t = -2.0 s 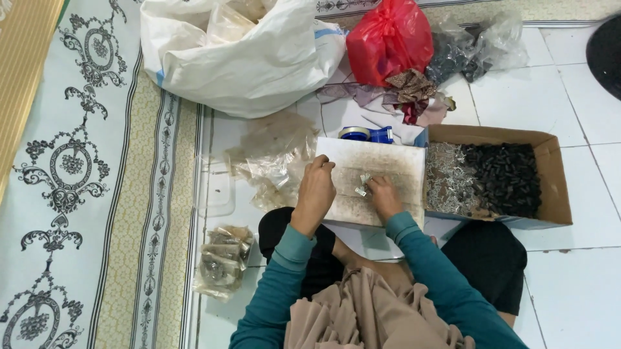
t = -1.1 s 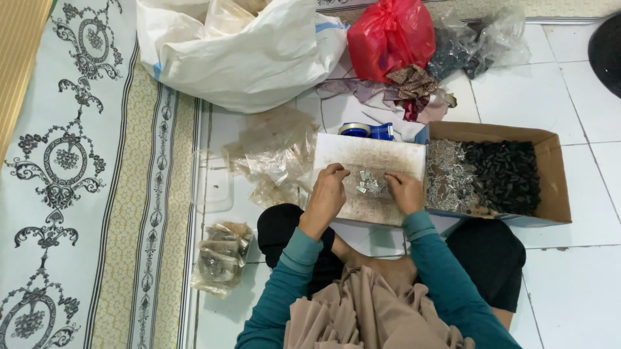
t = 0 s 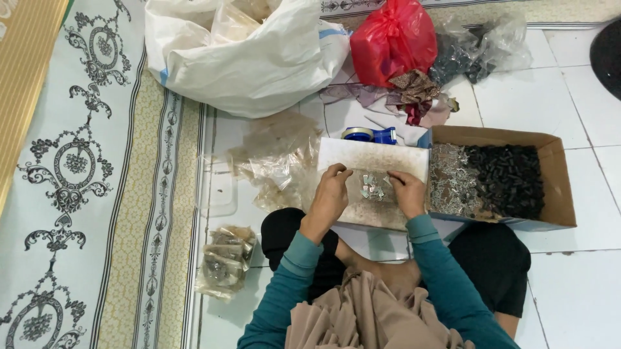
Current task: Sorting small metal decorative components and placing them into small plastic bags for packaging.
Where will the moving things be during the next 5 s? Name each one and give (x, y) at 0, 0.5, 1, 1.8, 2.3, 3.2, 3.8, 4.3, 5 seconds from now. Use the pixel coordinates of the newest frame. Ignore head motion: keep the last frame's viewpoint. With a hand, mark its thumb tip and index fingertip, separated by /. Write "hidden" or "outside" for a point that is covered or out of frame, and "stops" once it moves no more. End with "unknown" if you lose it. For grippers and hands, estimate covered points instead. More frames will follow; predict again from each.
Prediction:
small clear plastic bag: (355, 185) (352, 182) (341, 171) (356, 172) (365, 169) (351, 172) (360, 175) (323, 172) (346, 175)
left hand: (341, 183)/(353, 170) (343, 176)/(352, 160) (324, 172)/(336, 163) (343, 166)/(354, 153) (355, 159)/(366, 149) (340, 170)/(345, 152) (351, 170)/(356, 154) (310, 174)/(315, 150) (335, 174)/(341, 154)
right hand: (390, 181)/(387, 174) (357, 178)/(350, 170) (353, 156)/(347, 150) (378, 186)/(373, 176) (374, 161)/(369, 149) (380, 190)/(380, 185) (368, 163)/(361, 156) (365, 187)/(361, 181) (384, 186)/(381, 180)

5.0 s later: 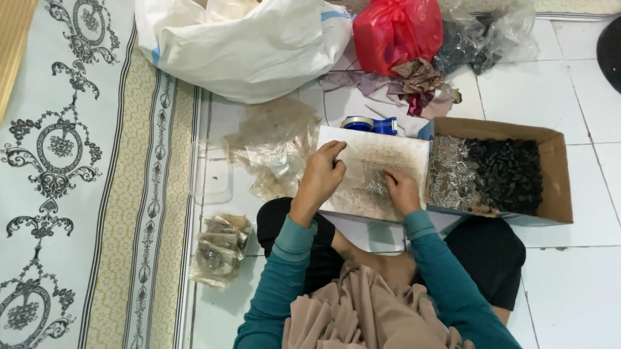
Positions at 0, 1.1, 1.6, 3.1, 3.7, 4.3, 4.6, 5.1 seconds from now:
small clear plastic bag: (350, 165) (350, 160) (365, 164) (369, 164) (361, 145) (365, 161) (370, 164) (364, 145)
left hand: (340, 163)/(346, 143) (339, 159)/(342, 137) (355, 162)/(359, 141) (359, 161)/(360, 141) (349, 145)/(352, 119) (354, 161)/(357, 138) (360, 161)/(362, 139) (351, 144)/(354, 119)
right hand: (387, 177)/(384, 171) (380, 192)/(383, 186) (391, 169)/(393, 163) (388, 163)/(385, 154) (386, 196)/(382, 182) (395, 180)/(393, 173) (383, 157)/(380, 146) (380, 199)/(369, 185)

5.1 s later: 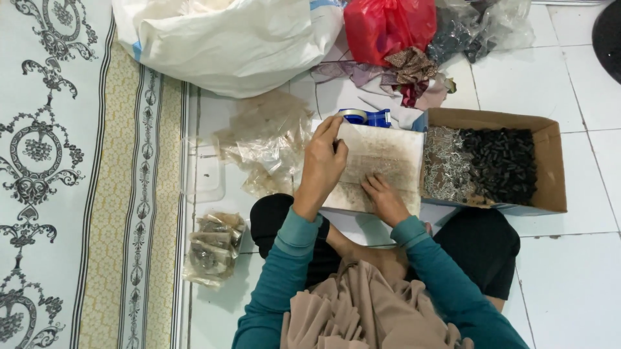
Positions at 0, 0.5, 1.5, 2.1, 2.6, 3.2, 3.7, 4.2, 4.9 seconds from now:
small clear plastic bag: (352, 142) (353, 155) (362, 140) (371, 140) (364, 142) (376, 143) (364, 136) (354, 139) (359, 155)
left hand: (340, 141)/(342, 115) (341, 154)/(343, 130) (351, 139)/(353, 113) (358, 137)/(360, 111) (352, 140)/(353, 115) (362, 143)/(365, 118) (352, 132)/(354, 107) (344, 136)/(345, 112) (346, 152)/(347, 128)
right hand: (372, 195)/(361, 180) (380, 181)/(375, 175) (375, 209)/(394, 188) (372, 195)/(368, 183) (379, 187)/(372, 173) (382, 130)/(386, 107) (382, 195)/(368, 185) (383, 190)/(374, 184) (371, 145)/(380, 114)

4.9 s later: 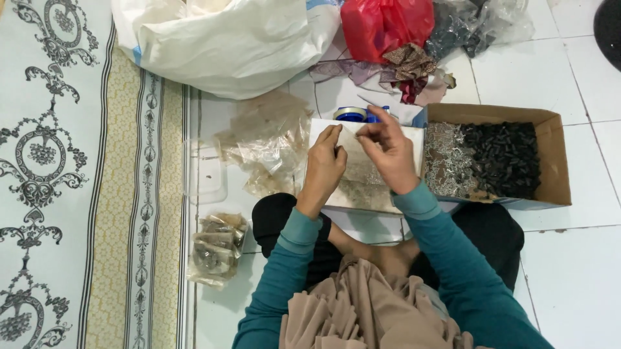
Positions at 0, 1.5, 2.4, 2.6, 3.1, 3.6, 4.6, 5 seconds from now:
small clear plastic bag: (352, 150) (331, 141) (348, 135) (341, 135) (337, 138) (332, 158) (332, 149) (355, 183)
left hand: (339, 148)/(340, 124) (321, 139)/(320, 115) (337, 136)/(336, 112) (329, 133)/(327, 111) (348, 154)/(336, 119) (324, 138)/(323, 134) (324, 140)/(321, 133) (345, 204)/(362, 196)
right hand: (364, 140)/(372, 109) (378, 181)/(381, 179) (350, 131)/(353, 114) (339, 150)/(350, 122) (353, 139)/(353, 135) (357, 173)/(356, 171) (363, 162)/(364, 159) (367, 177)/(361, 157)

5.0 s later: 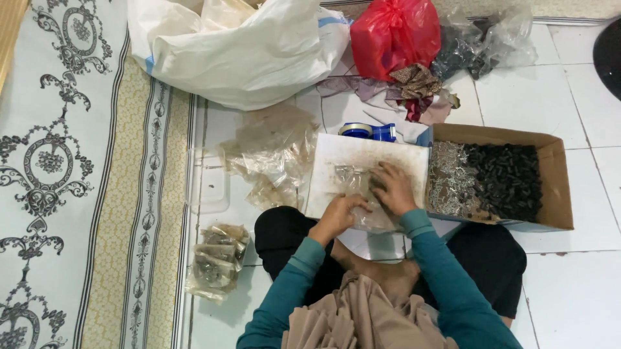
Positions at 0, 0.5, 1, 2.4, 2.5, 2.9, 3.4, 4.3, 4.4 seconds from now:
left hand: (353, 216)/(371, 209) (339, 230)/(358, 216) (353, 213)/(346, 203) (351, 212)/(348, 209) (350, 211)/(347, 208) (352, 206)/(348, 201) (345, 199)/(340, 193) (350, 212)/(354, 202) (349, 212)/(353, 204)
right hand: (374, 189)/(369, 169) (374, 219)/(367, 200) (369, 210)/(372, 210) (356, 222)/(355, 202) (358, 219)/(356, 202) (372, 201)/(370, 203) (368, 199)/(373, 195) (361, 214)/(361, 200) (362, 213)/(362, 202)

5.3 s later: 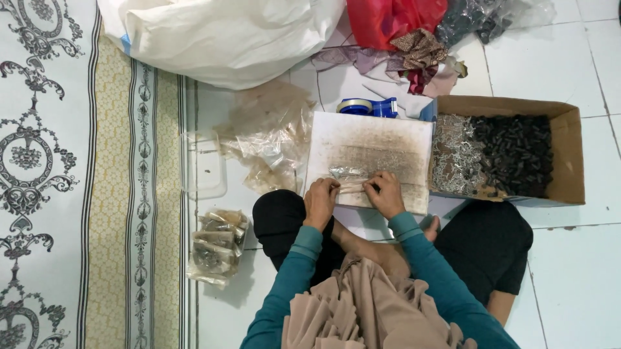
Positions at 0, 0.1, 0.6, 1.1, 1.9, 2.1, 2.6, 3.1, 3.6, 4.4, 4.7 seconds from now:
left hand: (337, 189)/(338, 186) (337, 190)/(339, 187) (340, 194)/(337, 188) (338, 187)/(332, 188) (340, 189)/(337, 182) (340, 184)/(333, 183) (343, 179)/(341, 173) (349, 183)/(356, 173) (345, 184)/(355, 171) (343, 184)/(350, 166) (343, 184)/(349, 166)
right hand: (364, 185)/(366, 186) (364, 186)/(367, 185) (366, 190)/(366, 184) (367, 181)/(369, 183) (363, 184)/(364, 178) (366, 179)/(366, 179) (364, 177)/(369, 176) (384, 146)/(386, 144) (392, 103)/(390, 96) (401, 101)/(402, 104) (403, 107)/(403, 109)

